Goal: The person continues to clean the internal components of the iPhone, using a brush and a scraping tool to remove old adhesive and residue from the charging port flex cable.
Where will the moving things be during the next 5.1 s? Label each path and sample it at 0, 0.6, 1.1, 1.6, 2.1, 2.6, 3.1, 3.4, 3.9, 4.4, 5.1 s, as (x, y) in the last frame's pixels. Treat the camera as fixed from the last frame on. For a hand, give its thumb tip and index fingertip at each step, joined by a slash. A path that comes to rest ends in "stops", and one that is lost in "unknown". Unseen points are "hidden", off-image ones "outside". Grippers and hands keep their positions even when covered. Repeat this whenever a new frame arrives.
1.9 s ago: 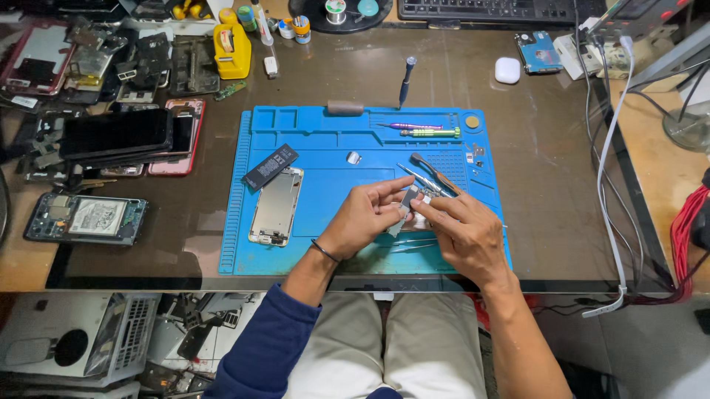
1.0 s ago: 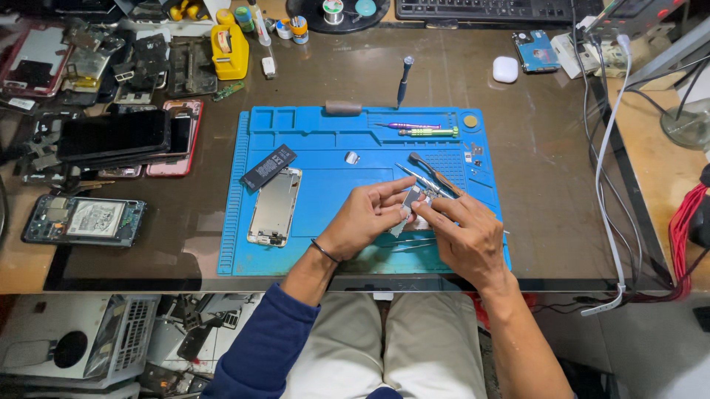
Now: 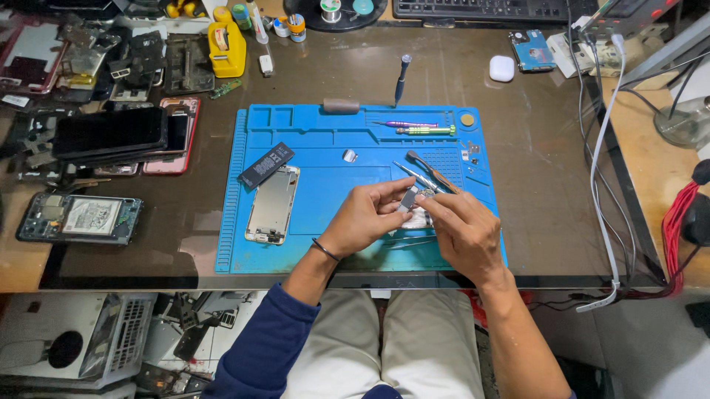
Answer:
phone logic board: (408, 199) (408, 196) (411, 199) (412, 202) (412, 199) (417, 205) (418, 208) (419, 209) (419, 208) (419, 206) (388, 178)
silver scraping knife: hidden (469, 214) (470, 215) (469, 216) (442, 204) (470, 216) (461, 220) (456, 222) (461, 222) (469, 219) (524, 151)
small black adhesive patch: (407, 199) (405, 196) (408, 200) (409, 200) (409, 200) (414, 209) (415, 212) (422, 210) (432, 208) (444, 205) (474, 146)
left hand: (404, 216)/(410, 176) (403, 214)/(409, 172) (404, 215)/(413, 176) (407, 218)/(417, 182) (404, 216)/(415, 179) (410, 221)/(422, 180) (409, 221)/(425, 187) (408, 219)/(426, 188) (410, 219)/(429, 188) (407, 219)/(426, 187) (385, 192)/(389, 155)
right hand: (433, 208)/(417, 199) (431, 210)/(411, 201) (438, 209)/(414, 203) (442, 208)/(419, 204) (443, 206)/(430, 189) (422, 214)/(419, 204) (432, 211)/(425, 210) (441, 209)/(433, 208) (446, 207)/(441, 202) (459, 197)/(451, 194) (485, 144)/(484, 138)

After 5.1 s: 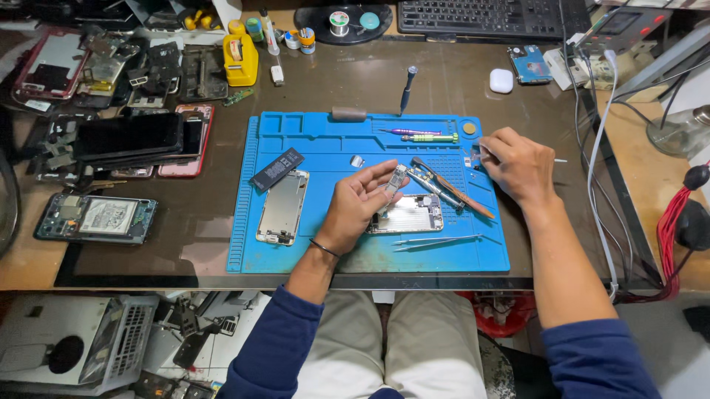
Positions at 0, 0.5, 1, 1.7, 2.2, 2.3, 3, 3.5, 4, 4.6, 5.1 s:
phone logic board: (395, 182) (396, 185) (396, 183) (396, 182) (398, 182) (398, 182) (405, 188) (404, 182) (405, 183) (403, 185) (408, 192)
brush with dark head and brown handle: (451, 188) (451, 188) (451, 188) (430, 170) (414, 185) (418, 178) (429, 186) (427, 181) (424, 183) (436, 171) (437, 192)
silver scraping knife: (524, 157) (524, 157) (444, 137) (427, 124) stops
right hand: (486, 151)/(485, 145) (488, 156)/(485, 147) (432, 142)/(431, 138) (440, 179)/(448, 176) (425, 195)/(418, 187) (433, 190)/(428, 186) (431, 203)/(424, 204) (438, 198)/(431, 196) (434, 200)/(431, 194) (444, 190)/(439, 185) (424, 208)/(429, 179)

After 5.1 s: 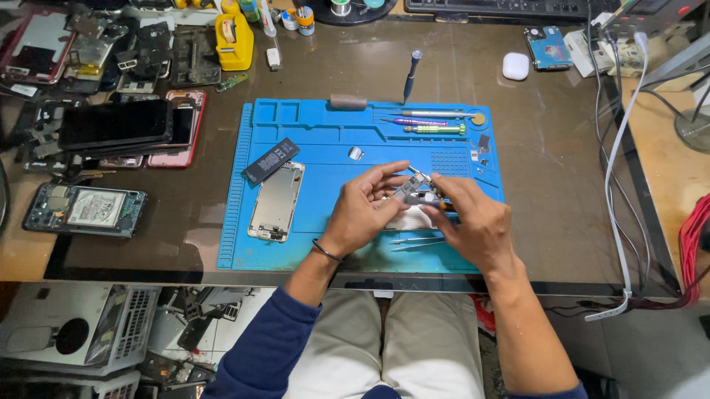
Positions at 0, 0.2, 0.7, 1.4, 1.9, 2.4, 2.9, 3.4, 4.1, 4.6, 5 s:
brush with dark head and brown handle: (430, 202) (430, 211) (420, 240) (417, 234) (447, 200) (423, 194) (437, 197) (425, 192) stops
left hand: (397, 199)/(405, 161) (401, 202)/(407, 163) (400, 185)/(390, 159) (400, 185)/(393, 163) (397, 183)/(393, 162) (393, 183)/(397, 155) (385, 179)/(388, 153) (394, 186)/(399, 158) (392, 181)/(397, 156) (389, 178)/(394, 156) (397, 185)/(403, 166)
right hand: (424, 205)/(431, 175) (430, 207)/(431, 187) (421, 210)/(421, 207) (430, 208)/(421, 207) (433, 213)/(440, 189) (434, 195)/(432, 187) (447, 198)/(446, 191) (438, 193)/(436, 185) stops

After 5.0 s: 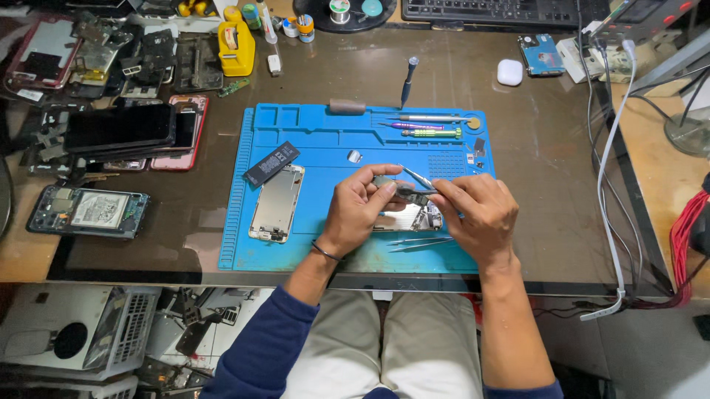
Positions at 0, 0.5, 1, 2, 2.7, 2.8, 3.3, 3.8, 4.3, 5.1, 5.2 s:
phone logic board: (399, 188) (392, 184) (395, 179) (400, 179) (403, 185) (406, 184) (372, 166) (367, 169) (381, 178) (395, 178) (395, 178)
brush with dark head and brown handle: (424, 192) (436, 195) (437, 200) (452, 191) (426, 196) (432, 189) (419, 219) (443, 169) (398, 161) (407, 162) (407, 162)
left hand: (394, 186)/(400, 168) (382, 177)/(386, 160) (387, 175)/(390, 165) (403, 203)/(399, 164) (403, 205)/(402, 167) (403, 208)/(402, 171) (386, 185)/(370, 140) (346, 155)/(345, 156) (362, 162)/(360, 170) (380, 171)/(382, 180) (380, 172)/(382, 180)
right hand: (436, 193)/(435, 185) (443, 196)/(442, 188) (422, 212)/(434, 181) (448, 196)/(463, 173) (436, 196)/(435, 194) (442, 190)/(440, 187) (417, 219)/(431, 212) (454, 176)/(455, 170) (416, 158)/(411, 153) (419, 180)/(419, 167) (420, 180)/(420, 167)

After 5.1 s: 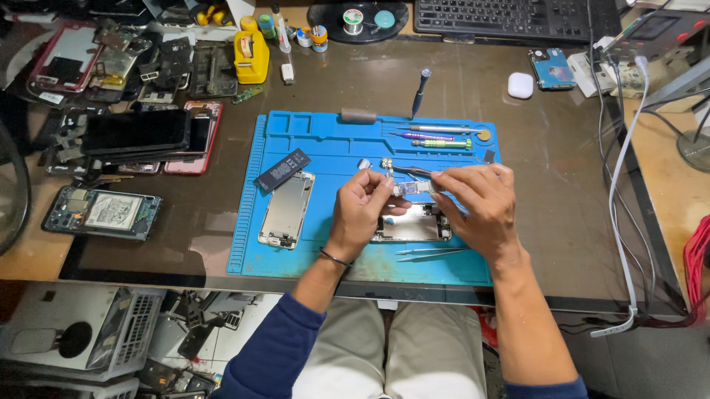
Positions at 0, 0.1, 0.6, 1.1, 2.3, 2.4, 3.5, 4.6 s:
left hand: (392, 180)/(394, 189) (392, 181)/(394, 189) (387, 179)/(391, 177) (388, 178)/(389, 174) (388, 184)/(386, 169) (389, 186)/(387, 168) (404, 194)/(405, 175) (402, 191)/(402, 185)

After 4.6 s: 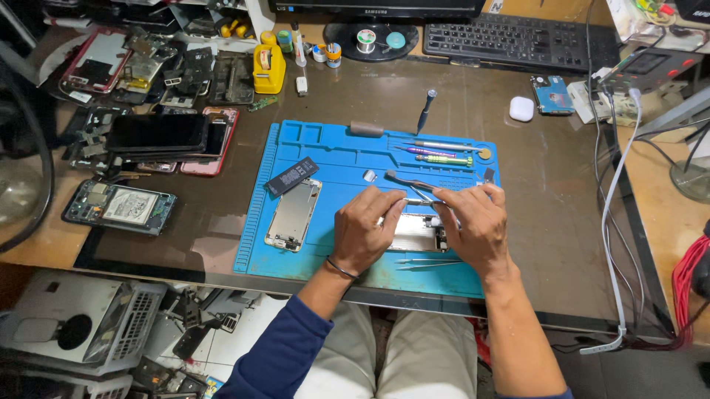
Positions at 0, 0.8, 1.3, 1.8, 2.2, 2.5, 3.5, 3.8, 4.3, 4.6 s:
phone logic board: (415, 202) (409, 203) (413, 197) (414, 196) (430, 193) (425, 195) (417, 194) (418, 193) (414, 192) (415, 207)
left hand: (404, 202)/(404, 196) (393, 192)/(396, 185) (406, 207)/(401, 181) (400, 200)/(403, 185) (412, 184)/(418, 176) (414, 198)/(421, 184) (402, 192)/(412, 180) (403, 193)/(412, 179) (396, 183)/(409, 180) (411, 205)/(416, 196)
right hand: (440, 203)/(435, 194) (420, 214)/(425, 199) (432, 205)/(434, 189) (434, 203)/(435, 187) (440, 200)/(450, 188) (436, 203)/(446, 200) (439, 199)/(438, 201) (436, 201)/(439, 198) (435, 201)/(439, 186) (434, 202)/(425, 192)

